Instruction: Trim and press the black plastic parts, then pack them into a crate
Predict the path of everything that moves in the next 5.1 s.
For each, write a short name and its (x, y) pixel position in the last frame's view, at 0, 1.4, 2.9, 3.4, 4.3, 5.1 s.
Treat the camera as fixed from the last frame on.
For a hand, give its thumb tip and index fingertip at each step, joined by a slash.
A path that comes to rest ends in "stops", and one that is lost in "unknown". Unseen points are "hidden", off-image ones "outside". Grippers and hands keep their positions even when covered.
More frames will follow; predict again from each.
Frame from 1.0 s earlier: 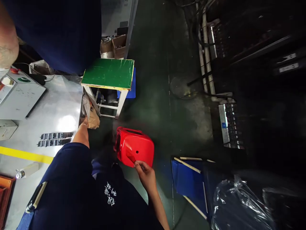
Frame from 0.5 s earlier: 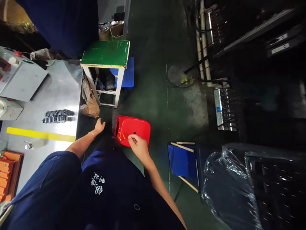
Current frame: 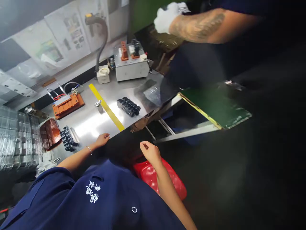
black plastic part: (71, 137) (71, 137) (71, 137) (71, 137) (69, 106) (69, 102)
left hand: (108, 137)/(110, 136) (84, 91)/(84, 90) (64, 105)/(62, 107) (61, 109)/(61, 110) (69, 111)/(70, 109) (70, 107)/(70, 106)
right hand: (141, 144)/(139, 146) (75, 105)/(75, 107) (77, 100)/(77, 100) (75, 101)/(79, 103) (71, 110)/(70, 110) (84, 88)/(86, 89)

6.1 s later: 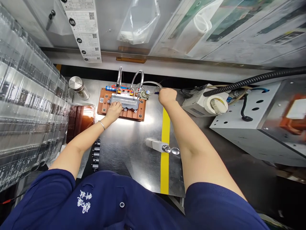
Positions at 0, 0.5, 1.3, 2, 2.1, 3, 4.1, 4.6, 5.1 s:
black plastic part: (125, 101) (122, 118) (26, 135) outside stops
amber film strip: hidden hidden hidden hidden hidden hidden (75, 150) (96, 130) (137, 143)
amber film sheet: (81, 122) (81, 122) (81, 122) (81, 122) (81, 122) (81, 122) (77, 128) (85, 123) (81, 119)
left hand: (122, 109)/(122, 106) (112, 121)/(107, 113) (1, 186)/outside outside (44, 198)/(51, 182) (65, 139)/(66, 137) (74, 143)/(76, 143) (72, 137)/(75, 137) (74, 145)/(76, 136)
right hand: (161, 95)/(160, 95) (131, 128)/(135, 116) (116, 169)/(113, 157) (78, 146)/(77, 135) unknown

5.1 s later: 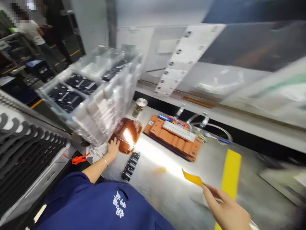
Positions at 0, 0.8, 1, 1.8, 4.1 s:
amber film strip: (193, 178) (200, 177) (197, 173) (183, 134) (181, 133)
blue-handled valve lever: (224, 141) (231, 141) (224, 148) stops
left hand: (115, 146)/(119, 140) (234, 146)/(235, 151) (221, 155)/(218, 157) (169, 128)/(165, 127) (169, 128)/(166, 126)
right hand: (203, 187)/(200, 187) (208, 187)/(199, 185) (209, 173)/(201, 172) (197, 144)/(199, 146) (195, 144)/(197, 145)

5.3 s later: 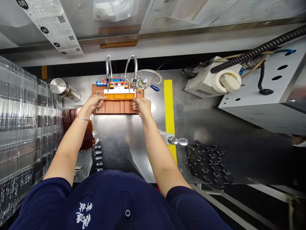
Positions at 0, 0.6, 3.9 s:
black plastic part: (99, 156) (99, 156) (119, 123)
left hand: (108, 97)/(103, 99) (105, 99)/(103, 99) (108, 132)/(103, 122)
right hand: (134, 99)/(135, 101) (135, 100)/(135, 101) (131, 129)/(132, 115)

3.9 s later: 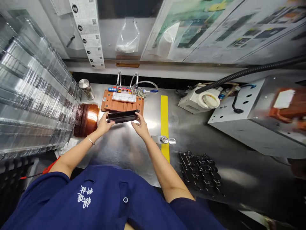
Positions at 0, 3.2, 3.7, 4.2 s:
translucent plastic bag: hidden (213, 193) (222, 198) hidden
right hand: (131, 121)/(133, 112) (209, 194)/(203, 190) outside outside

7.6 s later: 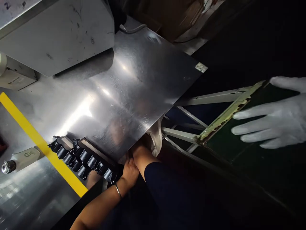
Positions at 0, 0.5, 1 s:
translucent plastic bag: (155, 137) (150, 140) (146, 144)
left hand: (137, 165)/(138, 159) (129, 161)/(132, 160) (133, 173)/(138, 165)

